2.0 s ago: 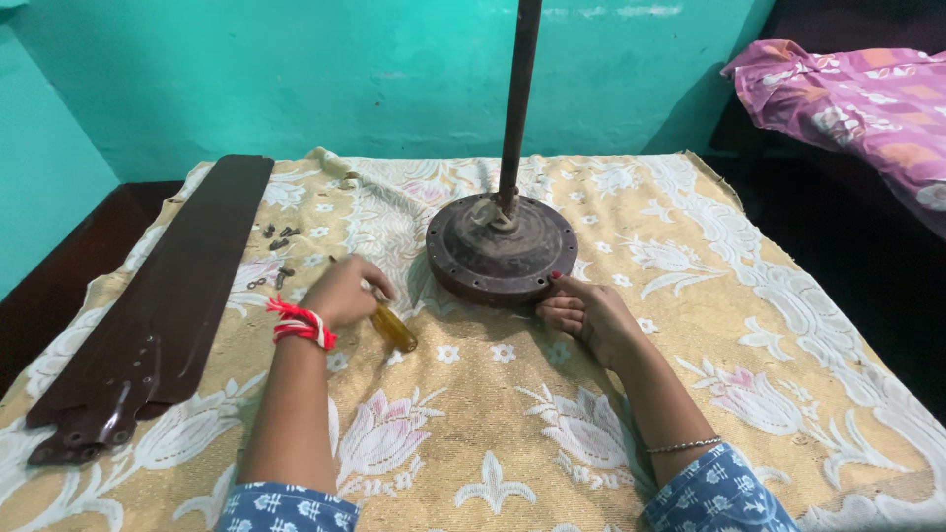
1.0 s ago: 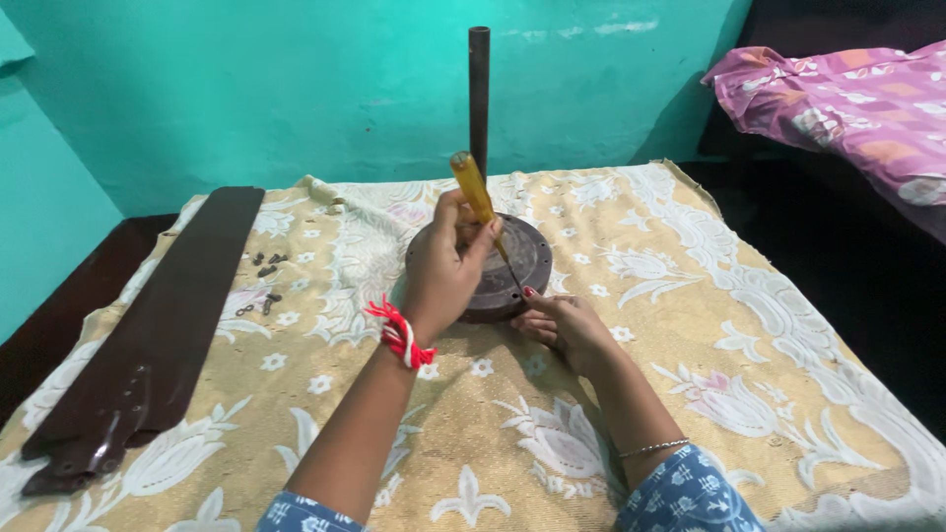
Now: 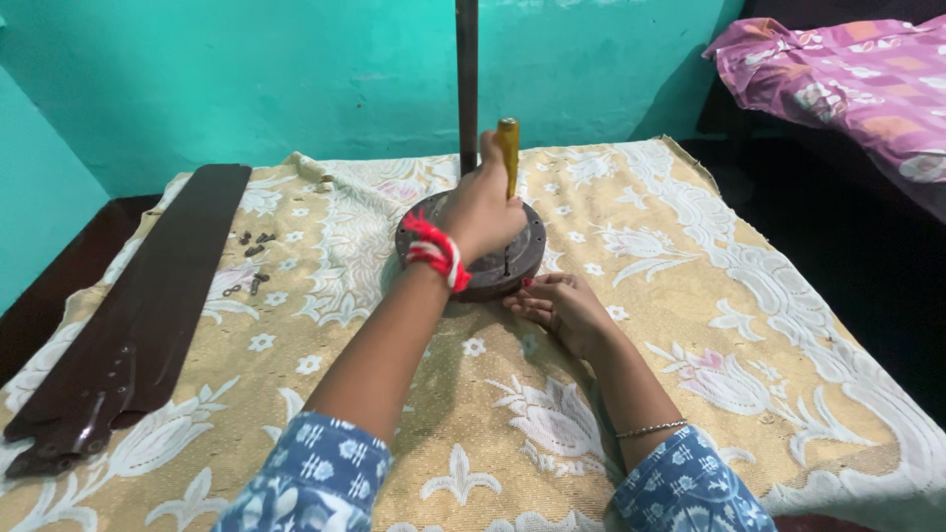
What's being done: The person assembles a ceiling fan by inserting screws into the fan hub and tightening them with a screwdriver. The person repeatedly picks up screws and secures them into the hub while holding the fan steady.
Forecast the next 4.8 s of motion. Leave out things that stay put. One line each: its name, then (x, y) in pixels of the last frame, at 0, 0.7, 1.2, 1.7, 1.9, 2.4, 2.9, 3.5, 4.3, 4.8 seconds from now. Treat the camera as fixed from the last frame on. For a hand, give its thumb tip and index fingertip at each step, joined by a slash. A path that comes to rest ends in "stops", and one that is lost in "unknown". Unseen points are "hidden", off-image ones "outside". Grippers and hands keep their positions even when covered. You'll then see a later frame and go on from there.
yellow-handled screwdriver: (508, 195) (504, 225) (496, 169) (452, 204) (419, 155) (452, 140) (418, 227) (566, 178) (526, 188) (488, 206)
left hand: (511, 204)/(479, 128) (512, 228)/(491, 194) (513, 165)/(468, 117) (469, 176)/(465, 155) (430, 123)/(428, 147) (463, 104)/(473, 146) (370, 193)/(410, 215) (507, 284)/(448, 253) (474, 310)/(379, 240) (472, 308)/(381, 239)
right hand: (527, 288)/(526, 289) (531, 288)/(524, 289) (521, 271)/(519, 285) (539, 265)/(517, 284) (538, 266)/(519, 285) (534, 269)/(517, 285) (541, 253)/(537, 292) (694, 81)/(621, 136) (541, 117)/(535, 191) (499, 124)/(501, 189)

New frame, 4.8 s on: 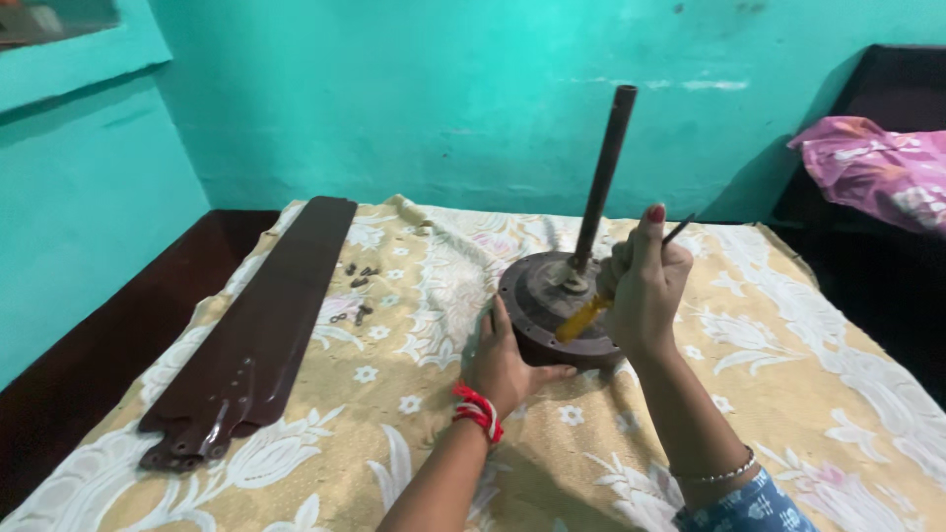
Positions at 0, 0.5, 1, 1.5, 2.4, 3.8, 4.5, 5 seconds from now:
yellow-handled screwdriver: (621, 284) (467, 277) (452, 306) (439, 331) stops
small dark screw: (359, 318) (359, 318) (359, 318) hidden hidden (642, 344) (647, 338) (615, 344)
small metal washer: (343, 316) (343, 316) (343, 316) hidden hidden (619, 347) (623, 346) hidden
left hand: (573, 376)/(488, 294) (459, 314)/(452, 313) (424, 332)/(418, 326) (344, 321)/(333, 307) (335, 339)/(330, 333) (618, 359)/(622, 333) (612, 366)/(620, 348) (612, 356)/(615, 342)
right hand: (655, 214)/(643, 271) (468, 236)/(466, 242) (416, 295)/(423, 260) (360, 335)/(341, 315) (495, 311)/(486, 298) (661, 341)/(654, 335) (662, 343)/(655, 329) (635, 344)/(631, 330)

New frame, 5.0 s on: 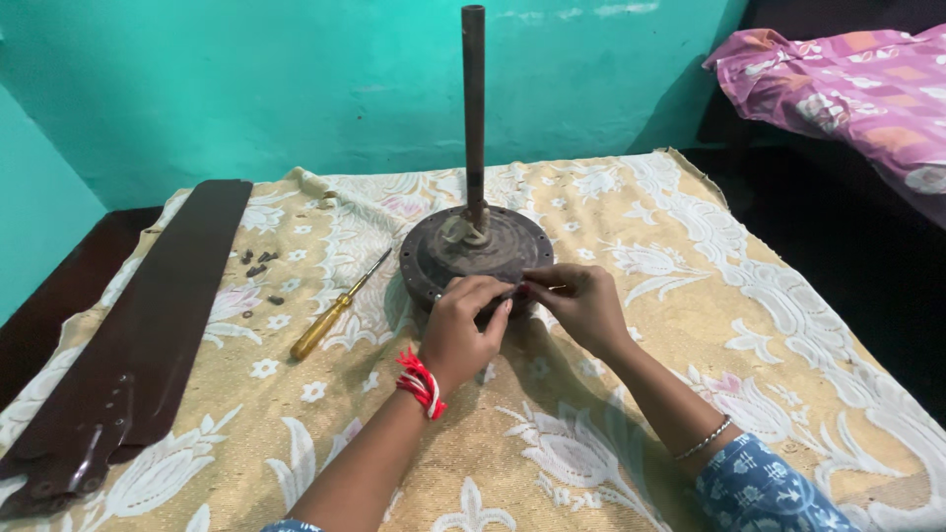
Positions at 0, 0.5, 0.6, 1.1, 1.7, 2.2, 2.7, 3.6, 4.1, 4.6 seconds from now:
yellow-handled screwdriver: (344, 301) (344, 301) (344, 301) (344, 301) (344, 298) (344, 223) (396, 218) (502, 219) (505, 219) (506, 203)
left hand: (504, 303)/(506, 287) (491, 291)/(495, 281) (482, 285)/(487, 275) (367, 265)/(370, 255) (357, 305)/(342, 298) (339, 242)/(327, 226) (367, 196)/(358, 172) (501, 201)/(497, 155) (509, 192)/(511, 141) (527, 162)/(487, 149)
right hand: (533, 286)/(529, 272) (533, 298)/(523, 284) (532, 298)/(521, 286) (529, 295)/(514, 289) (524, 292)/(519, 283) stops

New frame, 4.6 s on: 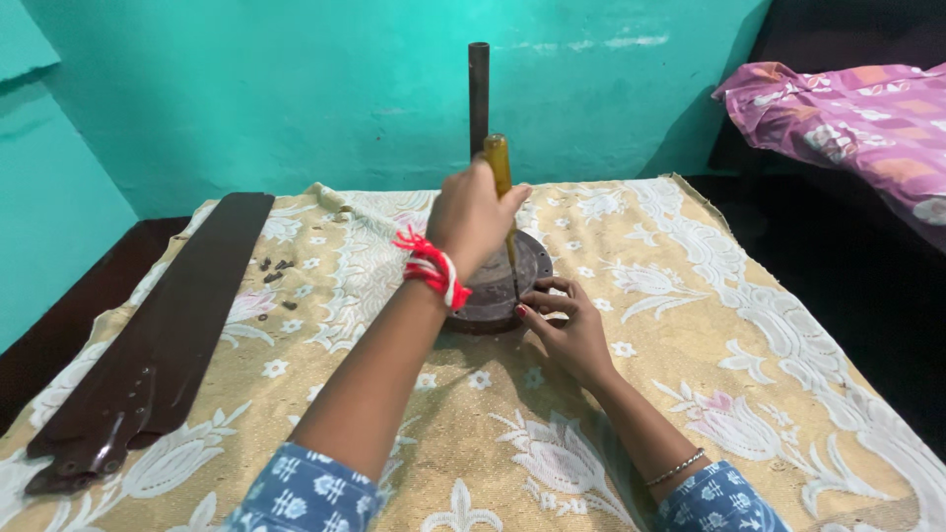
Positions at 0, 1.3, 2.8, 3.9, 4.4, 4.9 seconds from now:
yellow-handled screwdriver: (507, 219) (529, 215) (525, 220) (515, 223) (526, 226) (542, 224)
left hand: (527, 182)/(491, 169) (556, 174)/(555, 116) (559, 171)/(551, 129) (541, 160)/(537, 121) (548, 185)/(558, 121) (590, 164)/(581, 163)
right hand: (522, 311)/(521, 298) (522, 313)/(522, 297) (523, 323)/(522, 293) (544, 300)/(531, 311) stops

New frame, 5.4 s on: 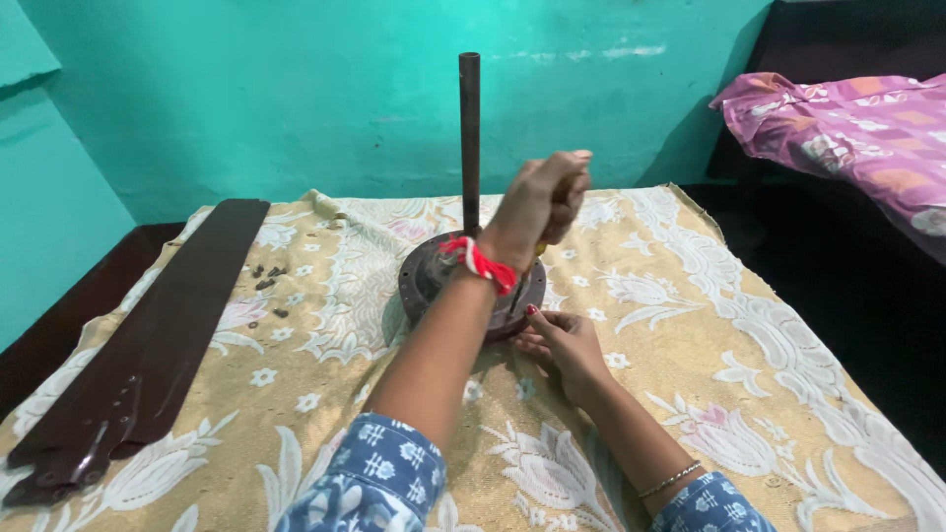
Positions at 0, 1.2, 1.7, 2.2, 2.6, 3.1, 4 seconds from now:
yellow-handled screwdriver: (541, 241) (512, 229) (508, 231) (507, 230) (501, 231) (490, 233) (523, 238)
left hand: (578, 153)/(564, 201) (525, 145)/(515, 172) (526, 147)/(517, 174) (526, 145)/(517, 173) (512, 142)/(512, 172) (484, 141)/(490, 173) (561, 157)/(538, 196)

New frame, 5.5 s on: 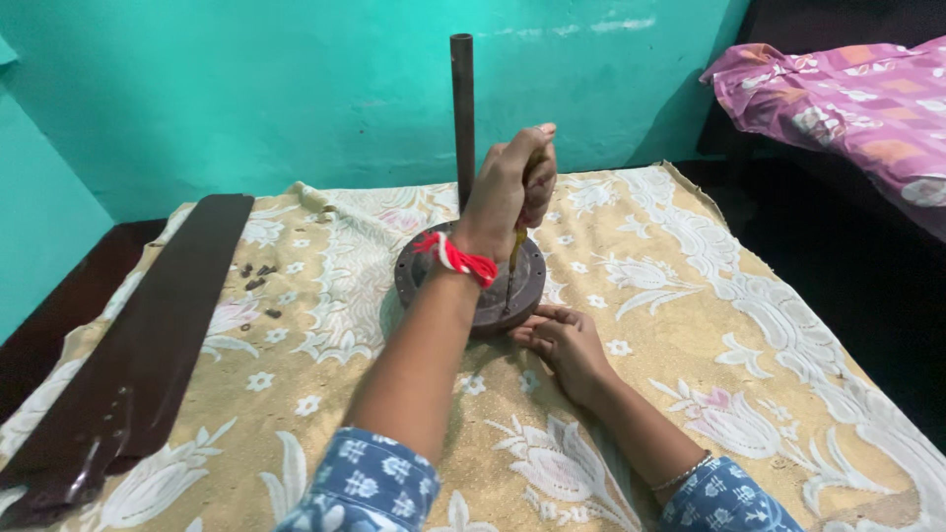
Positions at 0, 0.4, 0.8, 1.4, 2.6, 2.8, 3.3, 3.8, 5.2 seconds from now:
yellow-handled screwdriver: (522, 222) (495, 230) (494, 229) (504, 230) (482, 242) (485, 245) (496, 241) (486, 235) (518, 219)
left hand: (543, 128)/(520, 182) (487, 123)/(497, 166) (488, 128)/(502, 179) (505, 125)/(519, 193) (467, 151)/(495, 195) (474, 156)/(499, 194) (518, 169)/(493, 174) (498, 159)/(492, 173) (531, 156)/(538, 197)
right hand: (535, 326)/(526, 314) (536, 307)/(529, 317) (537, 306)/(529, 317) (527, 312)/(519, 324) (525, 317)/(524, 322) stops

